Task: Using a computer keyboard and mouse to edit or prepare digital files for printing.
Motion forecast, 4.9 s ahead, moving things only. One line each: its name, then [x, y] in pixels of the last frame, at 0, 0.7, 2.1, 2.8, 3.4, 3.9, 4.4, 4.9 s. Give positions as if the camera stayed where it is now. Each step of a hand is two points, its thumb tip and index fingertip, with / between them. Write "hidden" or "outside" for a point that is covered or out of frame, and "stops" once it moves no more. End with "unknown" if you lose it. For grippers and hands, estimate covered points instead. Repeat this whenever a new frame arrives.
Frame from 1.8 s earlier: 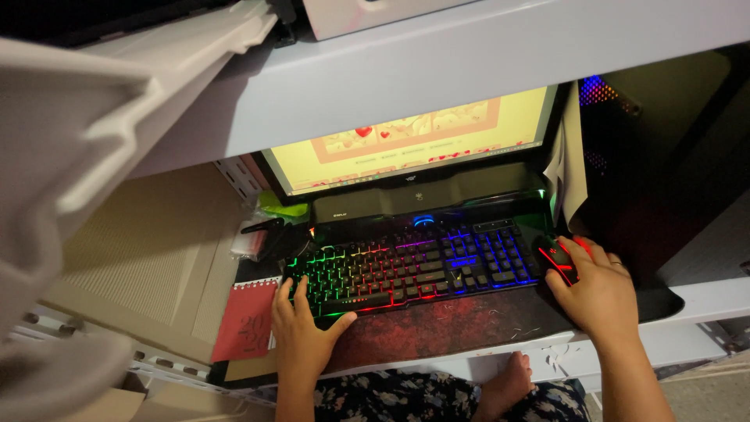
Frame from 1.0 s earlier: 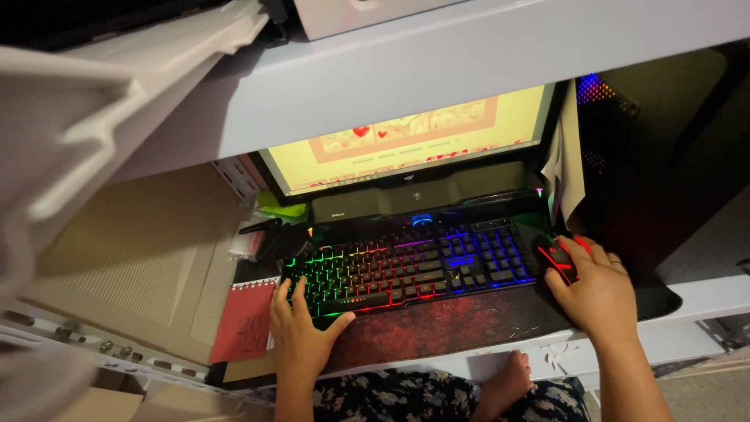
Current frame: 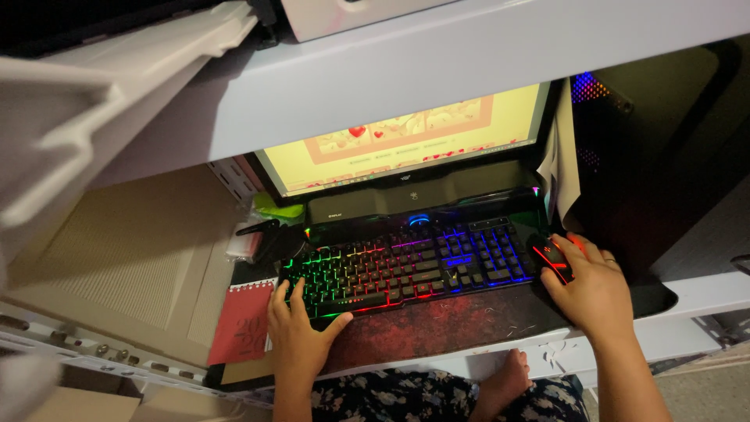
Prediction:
right hand: [550, 272]/[558, 237] [551, 272]/[560, 238] [549, 271]/[560, 237] [548, 274]/[557, 239] [544, 277]/[548, 242] [543, 278]/[544, 245] [541, 279]/[542, 245] [544, 277]/[548, 244]

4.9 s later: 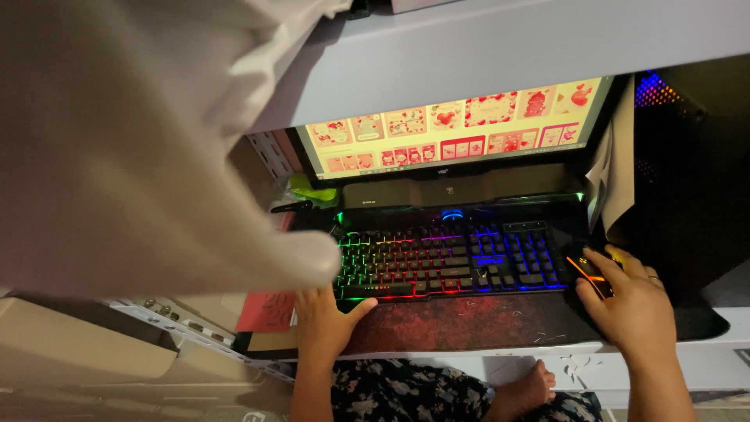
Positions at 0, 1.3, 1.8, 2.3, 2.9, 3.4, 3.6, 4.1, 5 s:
black backlit gaming mouse: [593, 271] [602, 269] [604, 266] stops
right hand: [583, 286]/[592, 252] [591, 280]/[603, 250] [595, 279]/[612, 247] [597, 277]/[615, 250] stops

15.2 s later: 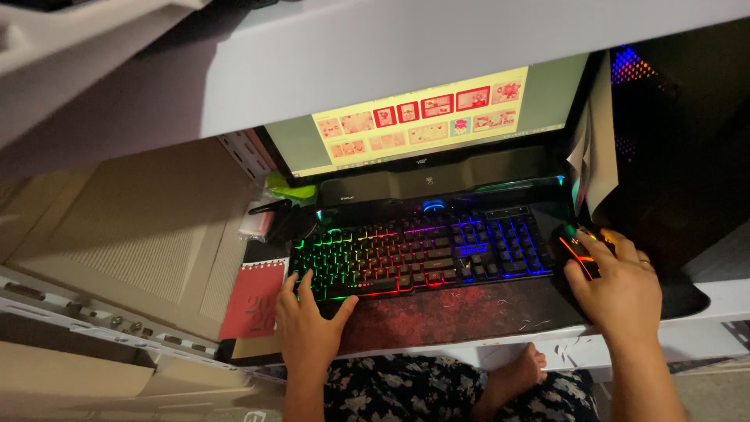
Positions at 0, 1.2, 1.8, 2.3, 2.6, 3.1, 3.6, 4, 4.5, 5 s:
right hand: [576, 264]/[585, 233] [577, 266]/[589, 232] [576, 266]/[592, 232] [576, 266]/[592, 236] [574, 266]/[592, 230] [575, 266]/[591, 236] [575, 267]/[593, 234] [576, 268]/[591, 233] [571, 270]/[579, 232] [567, 271]/[569, 237]

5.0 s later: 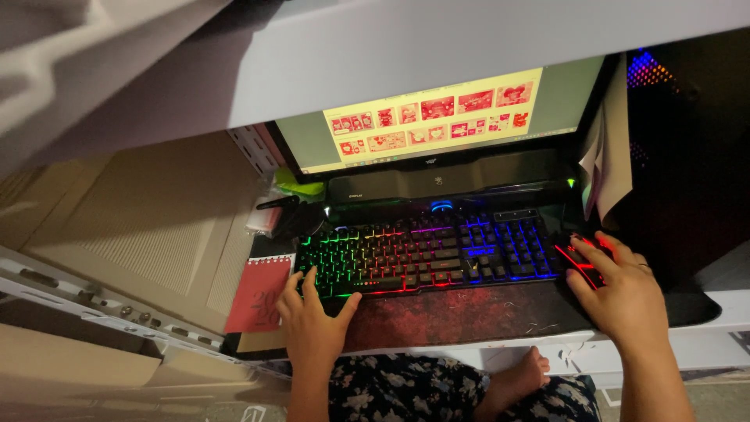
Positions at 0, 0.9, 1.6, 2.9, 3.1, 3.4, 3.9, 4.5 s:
right hand: [574, 275]/[578, 242] [575, 275]/[579, 241] [576, 274]/[581, 240] [579, 271]/[594, 237] [582, 270]/[597, 237] stops

